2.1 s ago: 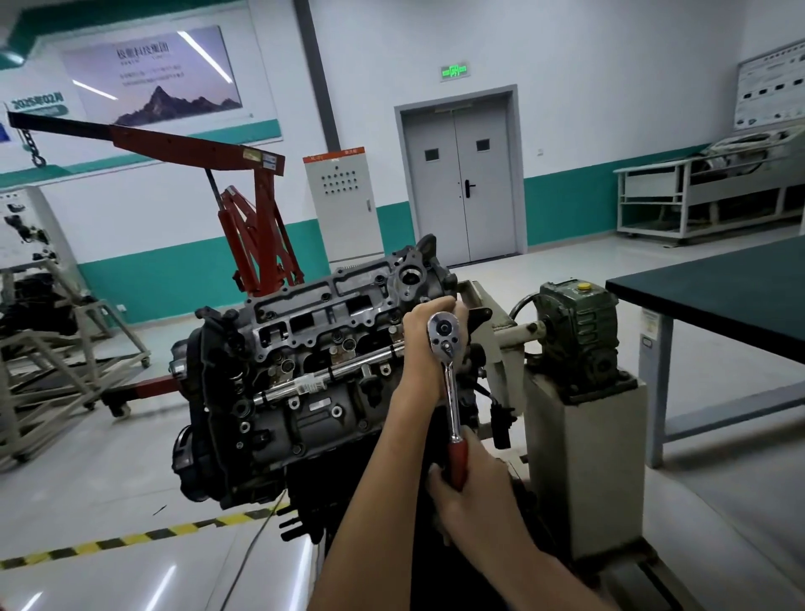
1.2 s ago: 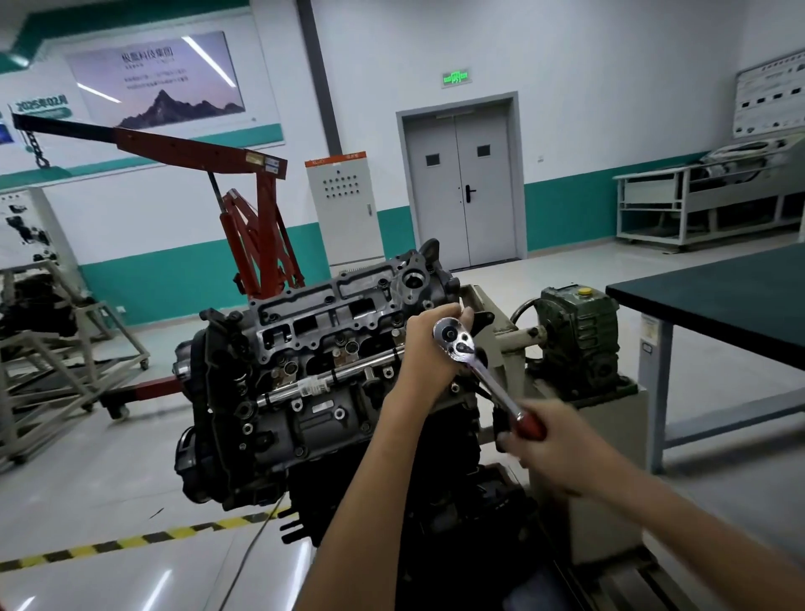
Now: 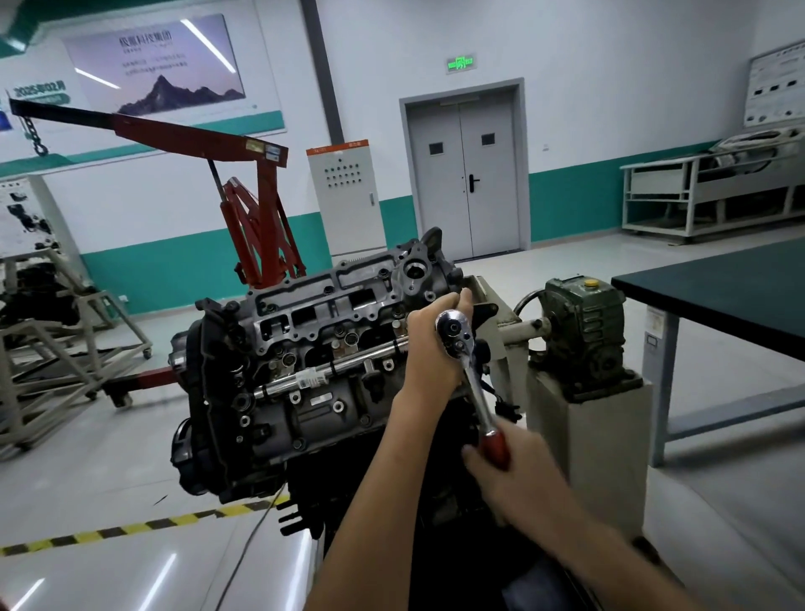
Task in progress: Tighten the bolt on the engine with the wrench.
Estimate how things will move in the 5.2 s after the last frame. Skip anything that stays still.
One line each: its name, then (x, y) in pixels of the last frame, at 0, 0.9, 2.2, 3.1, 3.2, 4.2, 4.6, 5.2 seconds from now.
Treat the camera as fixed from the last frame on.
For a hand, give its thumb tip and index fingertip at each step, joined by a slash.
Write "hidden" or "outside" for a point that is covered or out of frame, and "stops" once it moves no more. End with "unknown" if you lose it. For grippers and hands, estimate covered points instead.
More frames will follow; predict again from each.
chrome ratchet wrench with red handle: (478, 398) (467, 399) (483, 392) (462, 398) (485, 391) (524, 342) (462, 393) (463, 391)
right hand: (464, 447)/(478, 459) (441, 474)/(450, 479) (477, 442)/(484, 442) (441, 464)/(450, 467) (488, 450)/(489, 449) (555, 371)/(547, 355) (446, 459)/(452, 458) (442, 457)/(452, 460)

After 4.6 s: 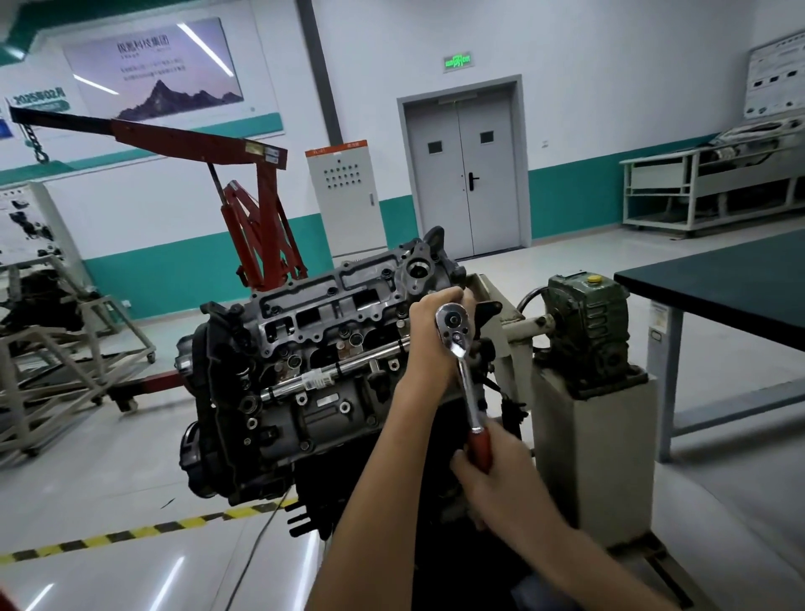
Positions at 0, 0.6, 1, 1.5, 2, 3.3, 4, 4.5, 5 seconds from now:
chrome ratchet wrench with red handle: (469, 392) (470, 389) (522, 336) (483, 387) (478, 392) (515, 368) (526, 357) (517, 375) (477, 396)
left hand: (470, 293)/(460, 328) (469, 288)/(463, 325) (483, 290)/(465, 332) (479, 289)/(461, 331) (475, 287)/(459, 332) (476, 310)/(458, 339) (475, 316)/(458, 344) (467, 327)/(462, 337) (472, 323)/(468, 333)
right hand: (455, 458)/(461, 457) (451, 455)/(460, 459) (551, 358)/(542, 345) (477, 457)/(483, 461) (459, 453)/(460, 453) (532, 413)/(535, 410) (555, 390)/(551, 381) (539, 422)/(543, 424) (458, 459)/(467, 467)

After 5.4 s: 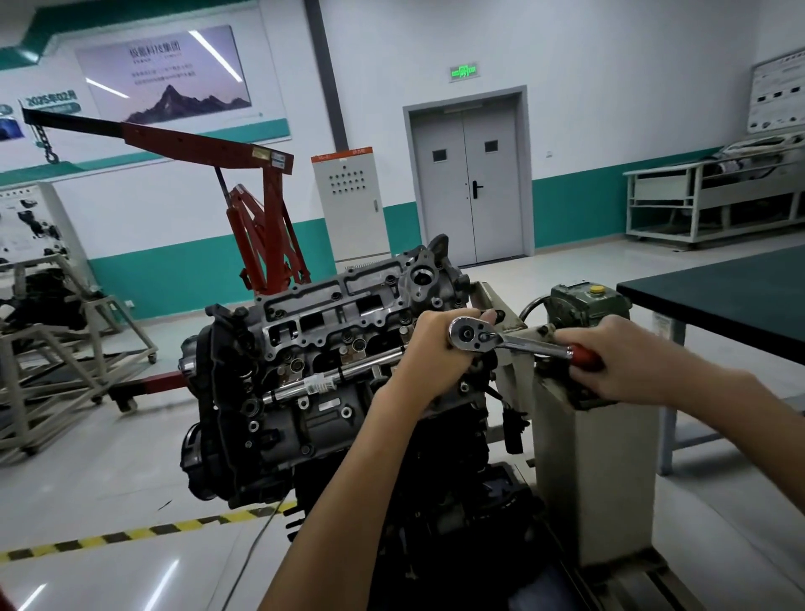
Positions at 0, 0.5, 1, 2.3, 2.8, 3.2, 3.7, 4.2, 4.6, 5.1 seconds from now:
chrome ratchet wrench with red handle: (533, 346) (487, 403) (493, 400) (518, 368) (526, 361) (479, 404) (522, 360) (510, 383) (490, 401) (528, 352)
left hand: (489, 314)/(472, 346) (480, 303)/(463, 346) (475, 299)/(463, 346) (475, 301)/(464, 347) (494, 308)/(468, 346) (471, 287)/(464, 340) (484, 301)/(465, 345) (484, 304)/(465, 344) (476, 294)/(467, 339) (491, 307)/(471, 342)
right hand: (565, 370)/(556, 367) (483, 470)/(487, 473) (495, 464)/(504, 466) (543, 409)/(541, 402) (557, 402)/(548, 400) (463, 474)/(469, 475) (553, 399)/(547, 394) (531, 435)/(531, 435) (485, 462)/(487, 460) (557, 380)/(553, 373)

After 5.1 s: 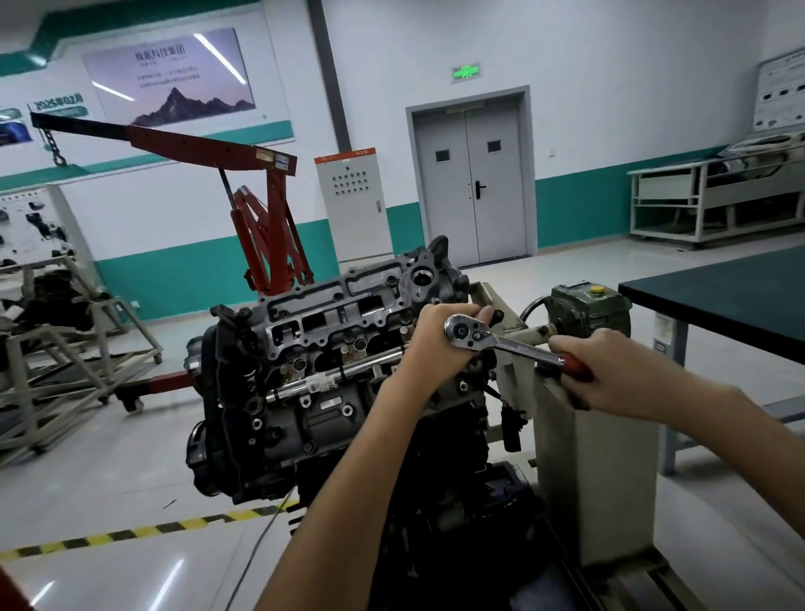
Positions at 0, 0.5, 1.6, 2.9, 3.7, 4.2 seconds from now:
chrome ratchet wrench with red handle: (525, 352) (492, 387) (508, 372) (521, 356) (521, 370) (501, 398)
left hand: (488, 308)/(469, 342) (472, 303)/(456, 340) (465, 298)/(454, 344) (473, 308)/(455, 345) (481, 314)/(458, 345) (477, 303)/(468, 343)
right hand: (553, 379)/(549, 372) (505, 442)/(505, 444) (532, 419)/(529, 409) (553, 387)/(548, 380) (545, 404)/(546, 404) (501, 463)/(519, 472)

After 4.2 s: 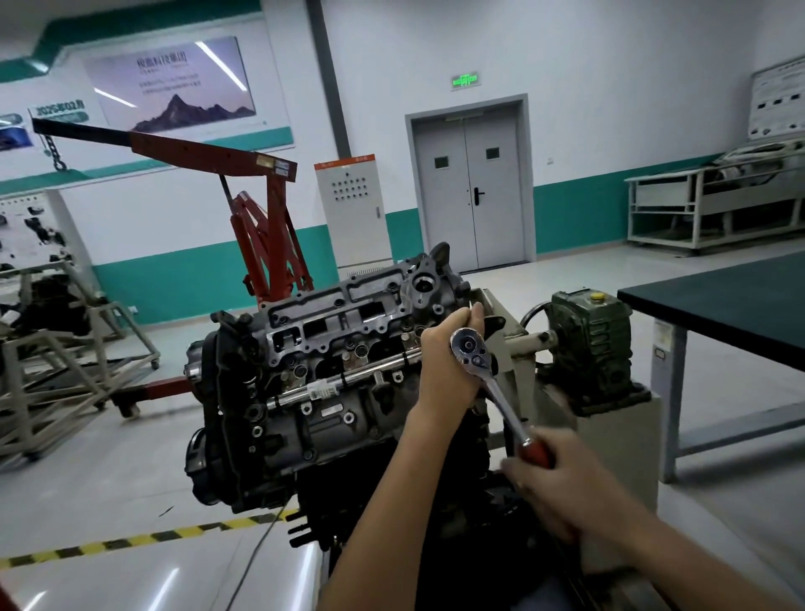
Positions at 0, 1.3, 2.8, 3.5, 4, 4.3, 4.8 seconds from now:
chrome ratchet wrench with red handle: (504, 406) (478, 409) (480, 398) (479, 405) (498, 395) (495, 398) (484, 407)
left hand: (479, 310)/(471, 350) (464, 301)/(465, 343) (469, 301)/(464, 338) (476, 305)/(468, 341) (474, 308)/(465, 343) (482, 315)/(466, 346) (472, 305)/(468, 341)
right hand: (504, 471)/(522, 480) (459, 478)/(465, 483) (477, 462)/(483, 466) (469, 463)/(476, 471) (503, 449)/(513, 446) (503, 454)/(511, 454) (469, 471)/(477, 471)

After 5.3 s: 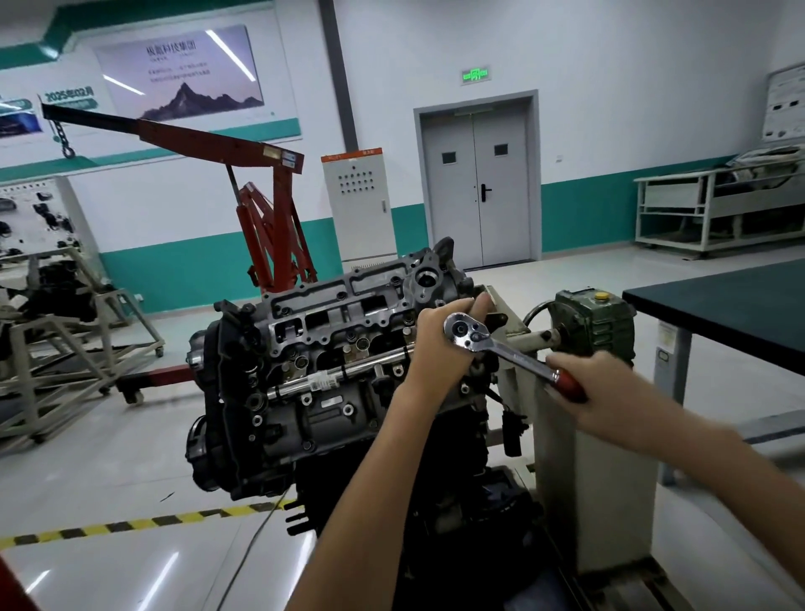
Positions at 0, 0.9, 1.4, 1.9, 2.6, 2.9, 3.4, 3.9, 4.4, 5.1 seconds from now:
chrome ratchet wrench with red handle: (522, 360) (493, 399) (529, 348) (498, 395) (488, 397) (522, 355) (515, 373) (468, 401) (506, 377) (513, 374)
left hand: (485, 297)/(467, 340) (483, 299)/(466, 344) (488, 309)/(464, 345) (486, 303)/(466, 344) (477, 298)/(464, 340) (483, 302)/(469, 342) (487, 308)/(465, 342) (464, 294)/(466, 331) (474, 300)/(465, 338) (476, 305)/(466, 340)
right hand: (549, 397)/(542, 384) (490, 453)/(492, 452) (559, 368)/(550, 351) (503, 455)/(503, 456) (493, 458)/(491, 458) (552, 384)/(547, 372) (539, 418)/(536, 411) (447, 469)/(444, 462) (524, 428)/(526, 410) (528, 425)/(532, 414)

